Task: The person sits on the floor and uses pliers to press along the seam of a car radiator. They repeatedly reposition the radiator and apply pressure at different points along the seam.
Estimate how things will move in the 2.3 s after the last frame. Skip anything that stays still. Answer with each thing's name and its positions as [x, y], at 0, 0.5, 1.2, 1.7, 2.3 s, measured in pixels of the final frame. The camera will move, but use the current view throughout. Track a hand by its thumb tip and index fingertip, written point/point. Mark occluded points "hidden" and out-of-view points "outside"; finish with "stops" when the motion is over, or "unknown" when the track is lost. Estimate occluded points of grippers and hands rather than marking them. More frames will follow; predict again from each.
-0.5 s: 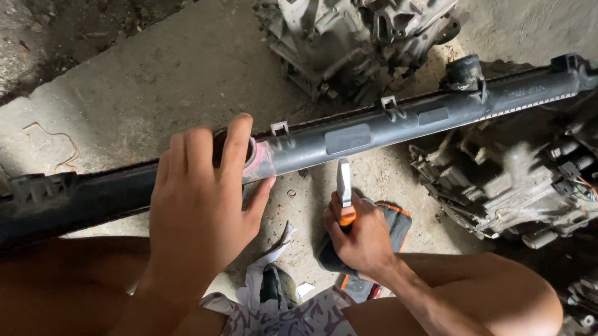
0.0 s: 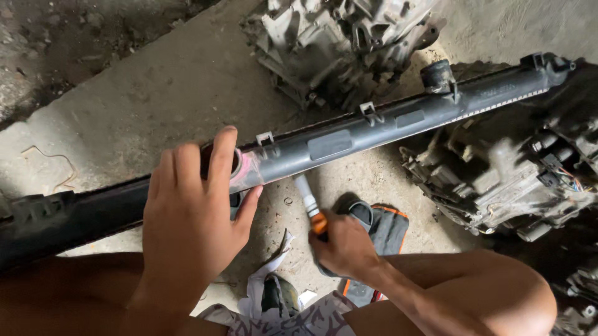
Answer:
orange-handled pliers: [316, 217] [317, 281] [311, 273] [314, 275] [298, 270]
left hand: [257, 192]/[230, 132] [252, 190]/[223, 131] [250, 192]/[218, 130] [245, 189]/[211, 129] [249, 181]/[208, 126]
right hand: [319, 238]/[317, 226] [343, 287]/[342, 283] [327, 286]/[332, 285] [373, 297]/[374, 292] [314, 282]/[315, 269]

